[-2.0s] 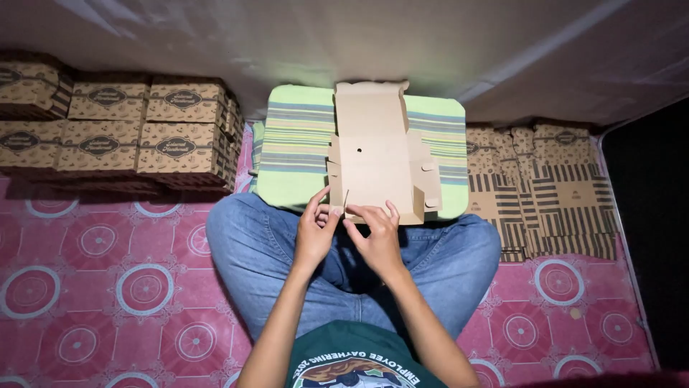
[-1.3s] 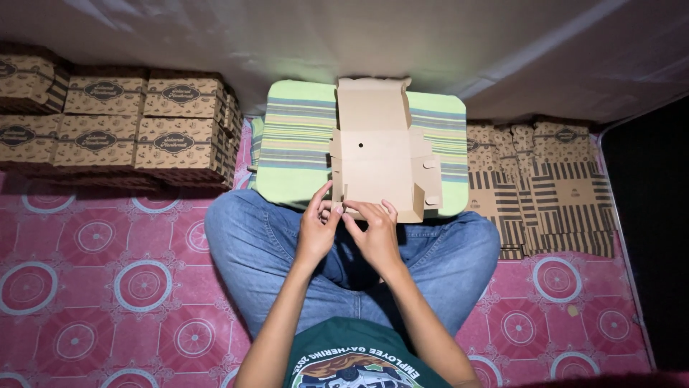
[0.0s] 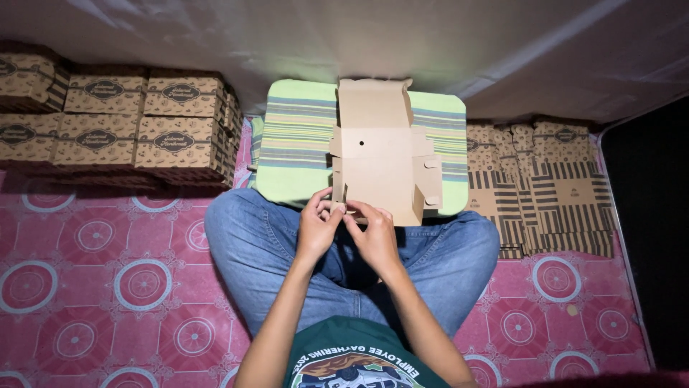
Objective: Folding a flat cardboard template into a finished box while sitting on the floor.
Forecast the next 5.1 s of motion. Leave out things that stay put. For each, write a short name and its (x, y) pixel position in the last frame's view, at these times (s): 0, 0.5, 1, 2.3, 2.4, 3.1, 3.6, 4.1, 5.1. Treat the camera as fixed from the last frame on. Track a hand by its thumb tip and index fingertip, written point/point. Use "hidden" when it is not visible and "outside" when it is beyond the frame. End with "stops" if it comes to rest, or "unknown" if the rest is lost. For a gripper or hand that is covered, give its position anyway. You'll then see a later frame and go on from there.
right hand: (345, 219)/(347, 203) (345, 218)/(346, 203) (346, 218)/(346, 202) (353, 207)/(352, 195) (353, 206)/(351, 194) (354, 208)/(351, 198) (355, 212)/(352, 201) stops

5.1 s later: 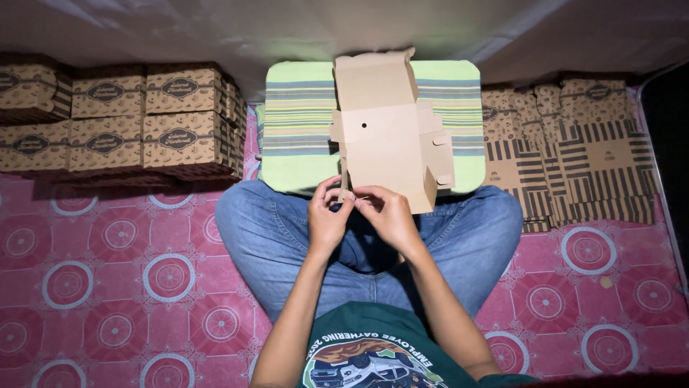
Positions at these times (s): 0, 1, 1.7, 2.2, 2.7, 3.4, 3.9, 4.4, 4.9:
brown cardboard box template: (383, 131) (380, 129) (381, 130) (381, 129) (383, 128) (376, 124) (368, 127) stops
left hand: (354, 198)/(343, 175) (360, 198)/(345, 177) (352, 198)/(342, 178) (355, 198)/(346, 180) (352, 193)/(350, 179) (405, 195)/(399, 169) (401, 194)/(401, 179) (400, 198)/(407, 184) (400, 198)/(408, 185)
right hand: (358, 205)/(353, 193) (364, 200)/(358, 187) (357, 204)/(356, 187) (358, 201)/(355, 188) (364, 192)/(360, 180) (428, 183)/(443, 167) (409, 186)/(419, 170) stops

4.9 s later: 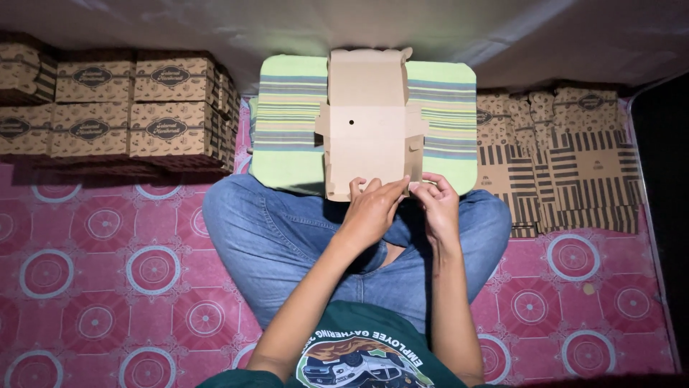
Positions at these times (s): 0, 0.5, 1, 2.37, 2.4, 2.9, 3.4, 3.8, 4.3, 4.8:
left hand: (400, 199)/(408, 186) (408, 199)/(401, 185) (392, 193)/(392, 184) (404, 196)/(403, 180) stops

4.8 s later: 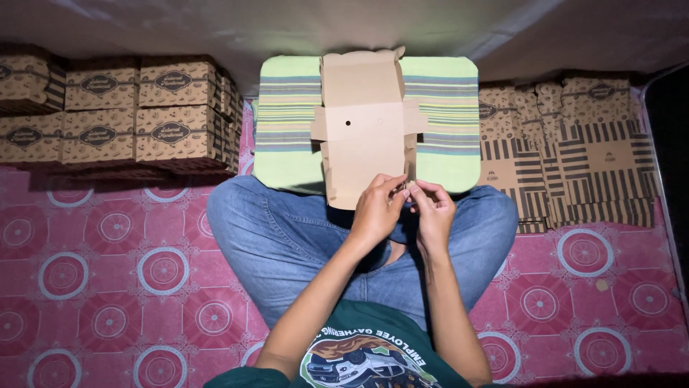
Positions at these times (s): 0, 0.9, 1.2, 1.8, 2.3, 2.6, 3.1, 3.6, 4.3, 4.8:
brown cardboard box template: (365, 127) (366, 127) (369, 126) (368, 127) (373, 133) (374, 131) (376, 137) (377, 144) stops
left hand: (406, 195)/(406, 179) (402, 197)/(415, 184) (382, 192)/(386, 195) (338, 167)/(329, 141) (343, 166)/(338, 124) (345, 163)/(350, 127) (347, 166)/(344, 124) (347, 164)/(348, 131) (356, 154)/(354, 138) (410, 146)/(409, 142)
right hand: (412, 188)/(417, 182) (414, 197)/(414, 186) (431, 188)/(425, 184) (405, 163)/(435, 129) (397, 164)/(406, 118) (400, 160)/(404, 126) (407, 158)/(415, 139) (405, 160)/(406, 128) (409, 154)/(414, 136) (407, 154)/(415, 135)

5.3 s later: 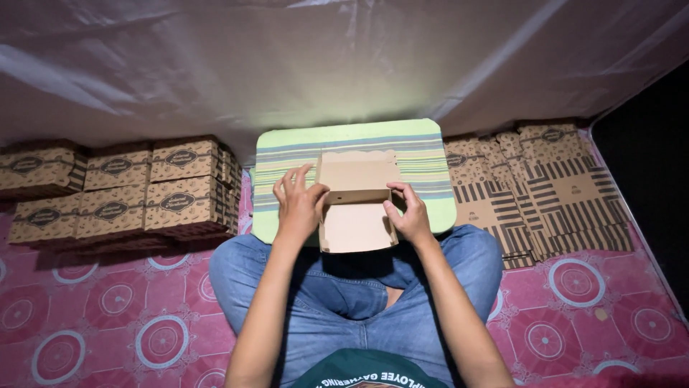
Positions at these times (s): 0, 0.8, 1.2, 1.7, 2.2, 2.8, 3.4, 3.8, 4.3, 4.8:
left hand: (328, 195)/(327, 193) (327, 226)/(327, 194) (321, 219)/(327, 191) (314, 211)/(297, 187) (321, 211)/(303, 189) (325, 208)/(318, 188) (330, 209)/(326, 197) (327, 206)/(327, 199) (346, 201)/(336, 184) (395, 199)/(396, 197)
right hand: (384, 202)/(387, 186) (331, 206)/(335, 204) (326, 206)/(326, 205) (327, 207)/(324, 204) (326, 208)/(324, 205) (329, 211)/(328, 205) (335, 208)/(337, 205) (335, 210)/(333, 208) (399, 209)/(408, 199) (407, 209)/(416, 198)

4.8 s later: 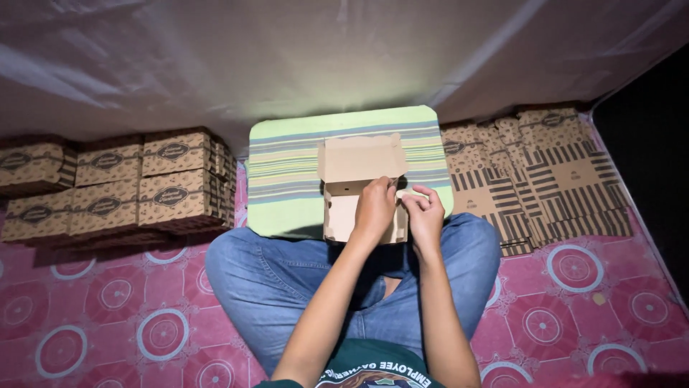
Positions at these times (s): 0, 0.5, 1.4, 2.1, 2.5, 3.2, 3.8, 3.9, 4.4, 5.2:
left hand: (392, 190)/(393, 187) (394, 201)/(395, 195) (390, 211)/(394, 197) (381, 212)/(392, 197) (307, 166)/(293, 157) (300, 150)/(301, 134) (302, 154)/(300, 134) (302, 154)/(300, 134) (303, 156)/(300, 136) (306, 160)/(307, 139)
right hand: (405, 199)/(414, 189) (404, 197)/(413, 190) (396, 197)/(400, 190) (387, 199)/(391, 192) (393, 171)/(402, 159) (392, 144)/(400, 134) (398, 140)/(398, 133) (398, 137)/(402, 133) (398, 137)/(405, 135) (402, 142)/(397, 129)

